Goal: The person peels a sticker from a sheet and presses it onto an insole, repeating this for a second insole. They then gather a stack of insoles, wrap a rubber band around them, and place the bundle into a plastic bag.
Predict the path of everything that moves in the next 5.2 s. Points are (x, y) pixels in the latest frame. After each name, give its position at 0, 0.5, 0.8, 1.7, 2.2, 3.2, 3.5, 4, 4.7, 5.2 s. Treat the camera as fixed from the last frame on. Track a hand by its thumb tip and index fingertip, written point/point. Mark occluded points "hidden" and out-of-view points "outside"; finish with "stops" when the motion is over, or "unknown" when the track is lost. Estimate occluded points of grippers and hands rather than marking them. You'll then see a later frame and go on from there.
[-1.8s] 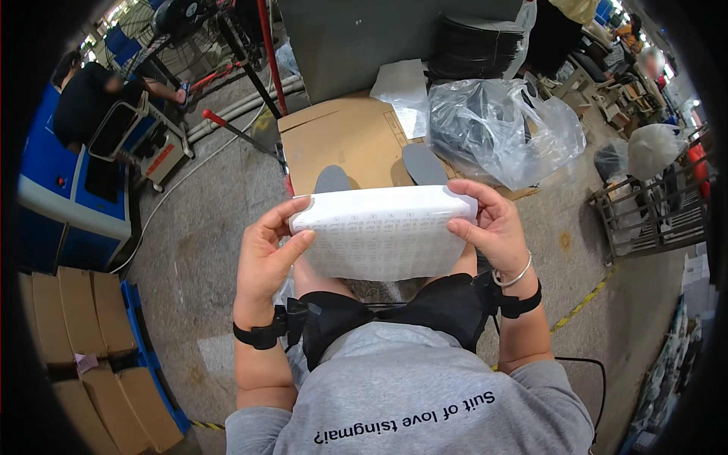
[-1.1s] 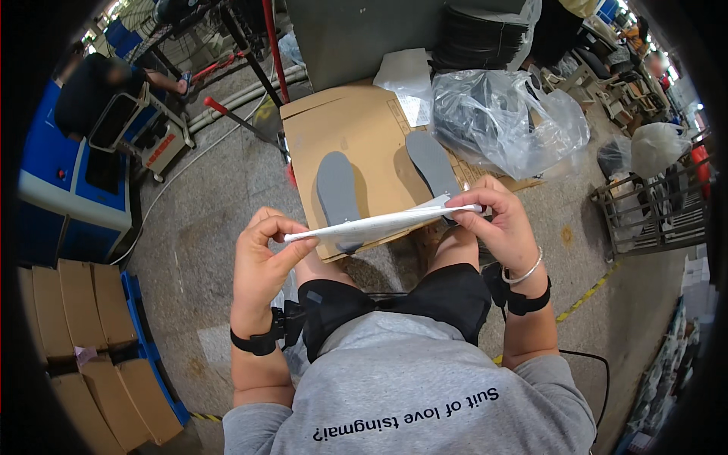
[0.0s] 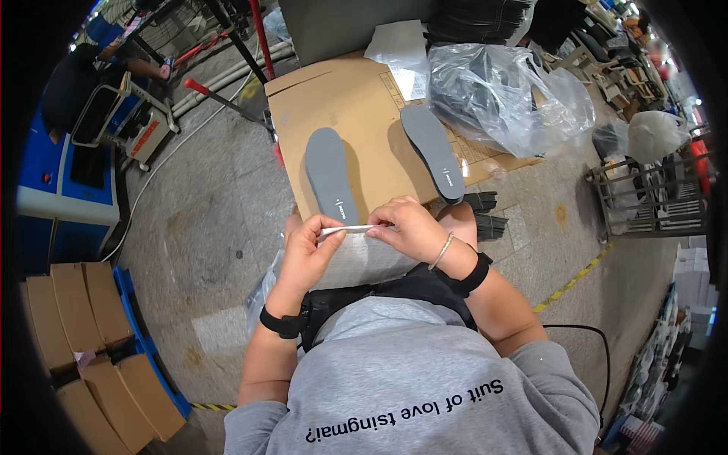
white sticker sheet: (366, 255) (369, 248) (373, 253) (377, 244) (376, 257) (381, 252) (382, 249) (380, 268) (380, 268) (381, 256)
small clear sticker: hidden hidden hidden hidden hidden (355, 214) (341, 197) (340, 212) hidden hidden
left hand: (343, 235)/(341, 231) (318, 228)/(318, 228) (324, 230)/(324, 227) (351, 232)/(352, 217) (356, 239)/(360, 225) (354, 239)/(356, 222) (362, 266)/(379, 255) (357, 268)/(371, 259) (356, 267)/(370, 257) (357, 263)/(362, 258)
right hand: (371, 241)/(372, 223) (409, 221)/(411, 219) (409, 217)/(410, 217) (350, 232)/(350, 223) (356, 228)/(354, 220) (358, 203)/(358, 198) (344, 188)/(347, 184) (339, 211)/(344, 207) (339, 216)/(336, 199) (339, 189)/(346, 162)

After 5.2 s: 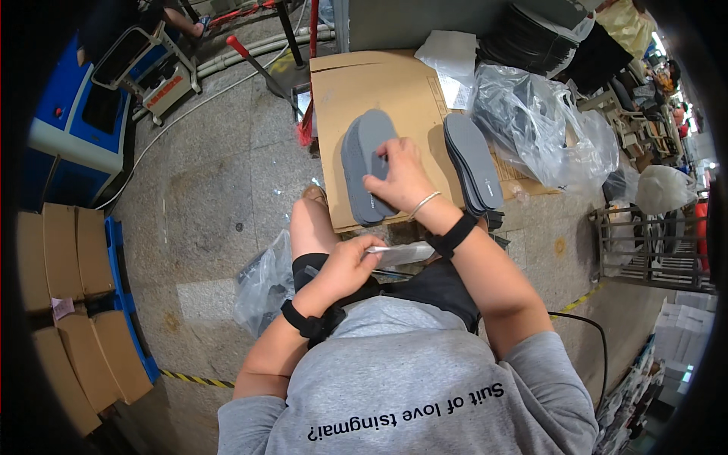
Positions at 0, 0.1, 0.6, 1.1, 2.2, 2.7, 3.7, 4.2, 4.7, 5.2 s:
white sticker sheet: (400, 254) (396, 255) (382, 259) (394, 253) (395, 256) (392, 249) (403, 236) (400, 249) stops
gray insole: (380, 163) (402, 148) (433, 154) (433, 154) (433, 154) (433, 154) (433, 154) (433, 154) (433, 154) hidden
gray insole: hidden (365, 167) (365, 167) (365, 167) (363, 162) (421, 147) stops
gray insole: hidden hidden hidden hidden hidden (364, 165) (364, 165) (364, 165) (365, 165) (405, 142)
small clear sticker: hidden hidden hidden (377, 194) hidden hidden hidden (432, 180) (432, 180) hidden
small clear sticker: hidden hidden hidden hidden hidden hidden (386, 186) (368, 201) (388, 192) (409, 183)
left hand: (376, 256)/(381, 251) (372, 247)/(377, 244) (362, 229)/(374, 229) (370, 233)/(377, 229) (381, 242)/(385, 236) (362, 223)/(374, 224) (376, 235)/(381, 228) (386, 249)/(386, 245) (385, 249)/(386, 245) (374, 241)/(380, 240)
right hand: (371, 179)/(383, 153) (391, 172)/(403, 147) (379, 234)/(378, 224) (384, 194)/(386, 189) (358, 188)/(370, 163) (403, 190)/(409, 175) (390, 184)/(393, 181) (367, 202)/(370, 196) (362, 194)/(365, 172) (394, 179)/(405, 157)

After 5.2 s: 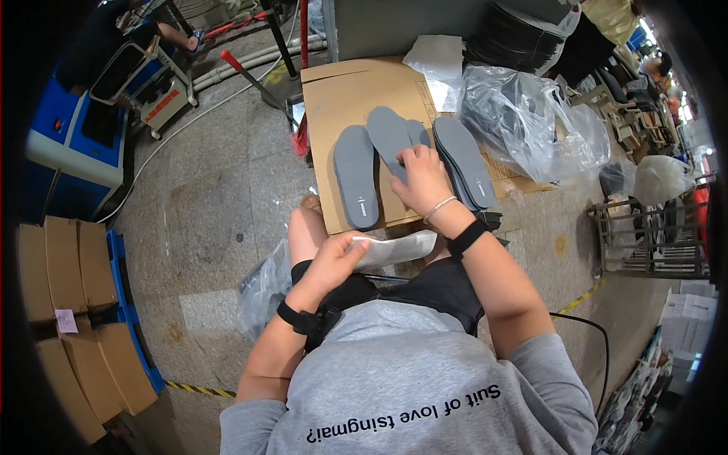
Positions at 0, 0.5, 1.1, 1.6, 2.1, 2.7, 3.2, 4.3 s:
white sticker sheet: (391, 249) (372, 261) (368, 253) (396, 260) (395, 260) (388, 256) (378, 251) (386, 261)
gray insole: (356, 176) (356, 176) (356, 176) (356, 176) (356, 176) (388, 148) (417, 154) (417, 154)
small clear sticker: (402, 187) (422, 177) (422, 177) (422, 177) (422, 177) hidden hidden hidden
small clear sticker: hidden hidden (379, 221) (364, 209) (362, 212) (394, 196) (422, 182) (422, 182)
left hand: (369, 245)/(375, 245) (350, 228)/(360, 229) (348, 224)/(359, 226) (380, 250)/(384, 249) (380, 249)/(382, 249) (366, 246)/(373, 246) (345, 230)/(344, 216) (368, 244)/(366, 246)
right hand: (386, 185)/(396, 162) (383, 234)/(381, 226) (382, 227)/(385, 221) (362, 205)/(364, 200) (360, 211)/(362, 203) (381, 185)/(391, 155) (380, 232)/(381, 226) (378, 201)/(381, 199)

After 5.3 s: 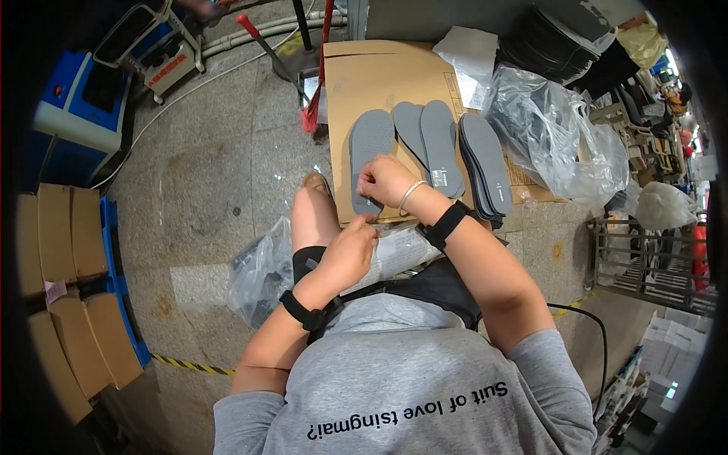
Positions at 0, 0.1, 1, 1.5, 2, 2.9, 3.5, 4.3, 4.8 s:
white sticker sheet: (394, 251) (394, 251) (394, 245) (384, 253) (376, 257) (396, 256) (394, 256) (412, 253) (409, 250)
gray insole: (372, 157) (372, 157) (428, 129) (441, 143) (441, 143) (441, 143) (441, 143) (441, 143) hidden
gray insole: hidden hidden (371, 160) (371, 160) (371, 160) (371, 160) (371, 160) (384, 157) (435, 138)
small clear sticker: (366, 196) (366, 196) (419, 181) (450, 173) (450, 173) (450, 173) (450, 173) (450, 173) hidden
small clear sticker: hidden hidden hidden hidden (385, 228) (374, 197) hidden hidden hidden
left hand: (372, 242)/(374, 240) (372, 241)/(374, 240) (368, 232)/(372, 228) (365, 225)/(369, 222) (368, 226)/(368, 226) (380, 246)/(384, 242) (377, 247)/(381, 240) (401, 254)/(407, 240) (391, 243)/(395, 240)
right hand: (359, 189)/(367, 187) (360, 190)/(367, 186) (411, 163)/(423, 140) (393, 223)/(394, 216) (395, 232)/(395, 225) (372, 195)/(376, 191) (365, 188)/(367, 166) (377, 178)/(385, 150) (433, 165)/(441, 145)

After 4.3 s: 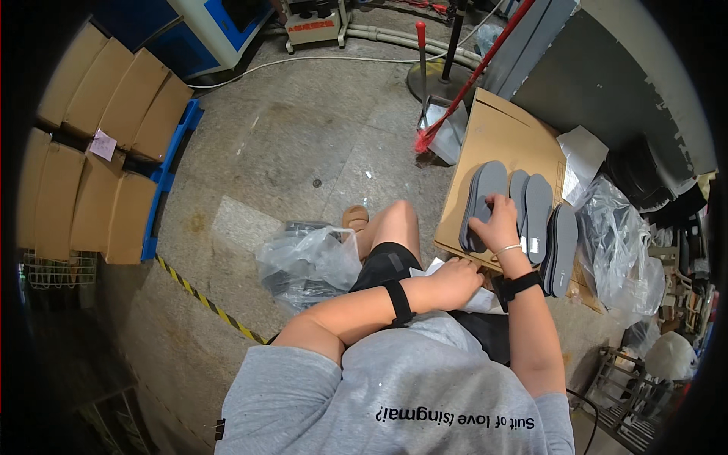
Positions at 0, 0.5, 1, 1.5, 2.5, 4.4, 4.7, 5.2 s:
white sticker sheet: (472, 295) (475, 290) (476, 266) (453, 279) (460, 291) (451, 275) (453, 288) (450, 287)
gray insole: (488, 205) (535, 210) (535, 217) (535, 217) (535, 217) hidden hidden hidden
small clear sticker: hidden hidden hidden (477, 260) (466, 231) (526, 235) stops
small clear sticker: hidden hidden hidden hidden hidden (481, 249) (472, 229) (463, 233)
left hand: (464, 291)/(472, 282) (465, 277)/(468, 276) (475, 252)/(474, 250) (464, 253)/(460, 252) (454, 279)/(458, 275) (466, 252)/(460, 250) (464, 283)/(465, 278) (457, 280)/(461, 274)
right hand: (474, 219)/(491, 199) (524, 231)/(537, 218) (490, 264)/(491, 256) (483, 269)/(486, 263) (464, 229)/(468, 225) (490, 256)/(492, 252) (480, 230)/(482, 228) (466, 227)/(468, 226)

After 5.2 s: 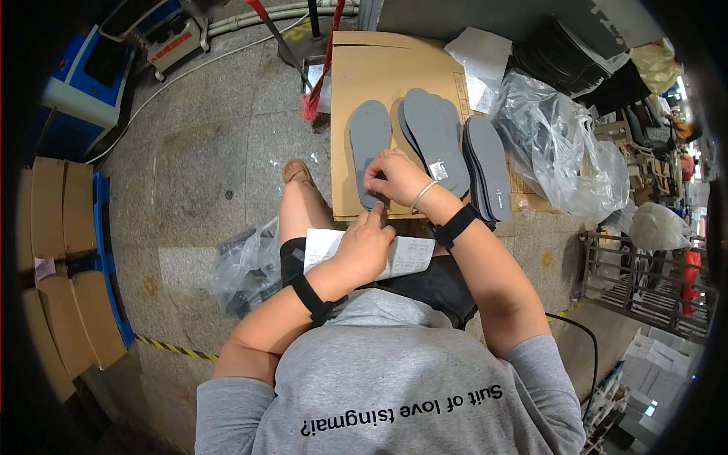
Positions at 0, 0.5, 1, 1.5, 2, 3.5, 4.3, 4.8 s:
white sticker sheet: (378, 255) (375, 253) (373, 253) (372, 247) (369, 247) (362, 254) (361, 250) (354, 249)
gray insole: (371, 151) (371, 151) (409, 125) (441, 138) (441, 138) (441, 138) hidden hidden
small clear sticker: (371, 191) (394, 183) (420, 175) (446, 167) (446, 167) (446, 167) hidden hidden
small clear sticker: hidden hidden hidden hidden (390, 216) (369, 191) (416, 175) (449, 165)
left hand: (381, 245)/(384, 236) (381, 244)/(383, 235) (382, 234)/(380, 231) (381, 218)/(379, 213) (378, 216)/(372, 217) (382, 245)/(383, 240) (379, 227)/(377, 225) (377, 216)/(372, 216)
right hand: (368, 186)/(371, 183) (366, 181)/(369, 167) (402, 165)/(415, 137) (401, 222)/(401, 214) (403, 224)/(401, 217) (366, 192)/(367, 183) (424, 176)/(432, 155) (397, 223)/(397, 215)

